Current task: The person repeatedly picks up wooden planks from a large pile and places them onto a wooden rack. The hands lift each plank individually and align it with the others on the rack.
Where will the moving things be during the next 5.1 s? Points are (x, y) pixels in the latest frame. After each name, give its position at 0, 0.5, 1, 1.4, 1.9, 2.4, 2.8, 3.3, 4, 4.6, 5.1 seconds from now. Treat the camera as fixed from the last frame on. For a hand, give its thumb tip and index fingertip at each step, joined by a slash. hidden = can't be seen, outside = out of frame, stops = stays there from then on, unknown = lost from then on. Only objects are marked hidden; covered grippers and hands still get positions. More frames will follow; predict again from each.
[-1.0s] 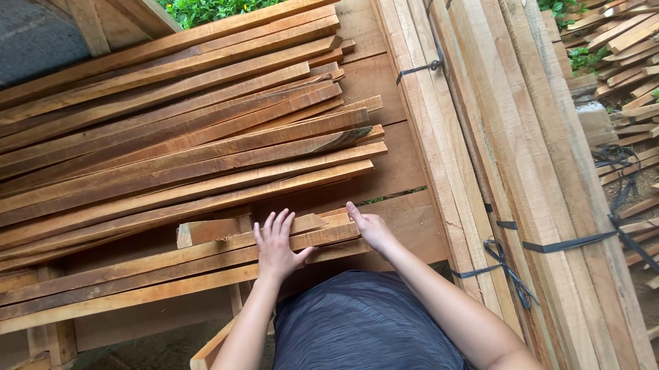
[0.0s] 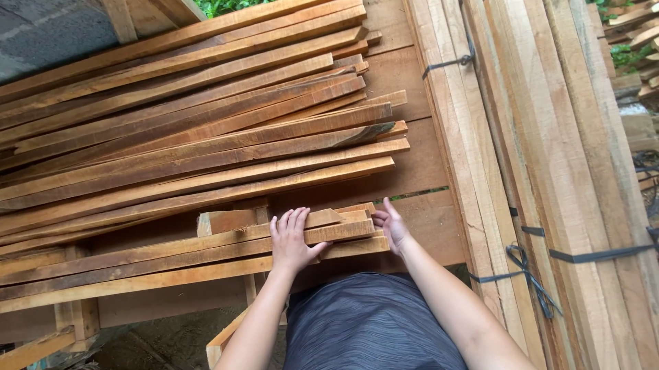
bunch of long narrow wooden planks: (194, 262) (197, 255) (193, 255) (199, 245) (221, 238) (215, 255) (210, 261) (217, 257) (210, 258) (214, 257) (222, 261)
left hand: (325, 246)/(309, 209) (333, 243)/(314, 206) (324, 211)/(312, 211) (326, 208)/(309, 216) (352, 203)/(336, 195) (347, 254)/(344, 206) (340, 257)/(335, 210) (322, 259)/(316, 212) (324, 260)/(318, 214) (325, 258)/(318, 213) (349, 258)/(343, 217)
right hand: (386, 195)/(366, 211) (412, 237)/(376, 225) (377, 228)/(360, 219) (371, 229)/(357, 224) (403, 213)/(390, 220) (394, 217)/(408, 207) (384, 219)/(398, 209) (390, 215)/(388, 211) (379, 223)/(391, 226) (379, 228)/(389, 228) (407, 226)/(399, 224)

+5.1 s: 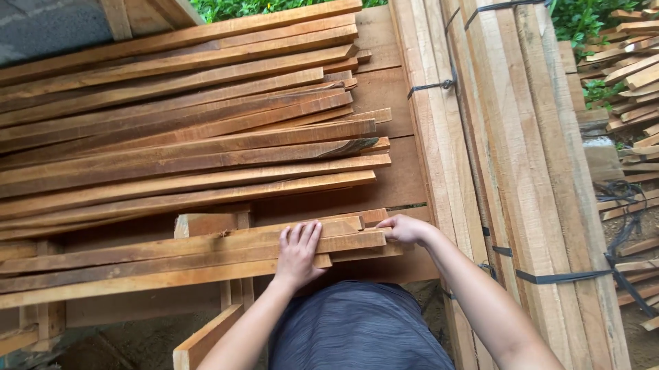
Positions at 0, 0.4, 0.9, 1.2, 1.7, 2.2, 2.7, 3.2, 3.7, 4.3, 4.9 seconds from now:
bunch of long narrow wooden planks: (196, 261) (199, 260) (194, 261) (181, 262) (188, 260) (182, 260) (179, 259) (171, 255) (176, 257) (169, 263) (175, 262)
left hand: (323, 265)/(320, 224) (331, 265)/(327, 220) (316, 266)/(311, 222) (305, 268)/(301, 222) (301, 264)/(287, 222) (302, 265)/(286, 223) (300, 265)/(282, 222) stops
right hand: (381, 237)/(374, 234) (395, 230)/(398, 219) (358, 241)/(373, 219) (342, 236)/(358, 217) (364, 223)/(365, 218) (365, 229)/(381, 209) (381, 184)/(371, 195) (360, 194)/(355, 207) (359, 196)/(353, 209) (408, 203)/(388, 215) (389, 206)/(364, 220)

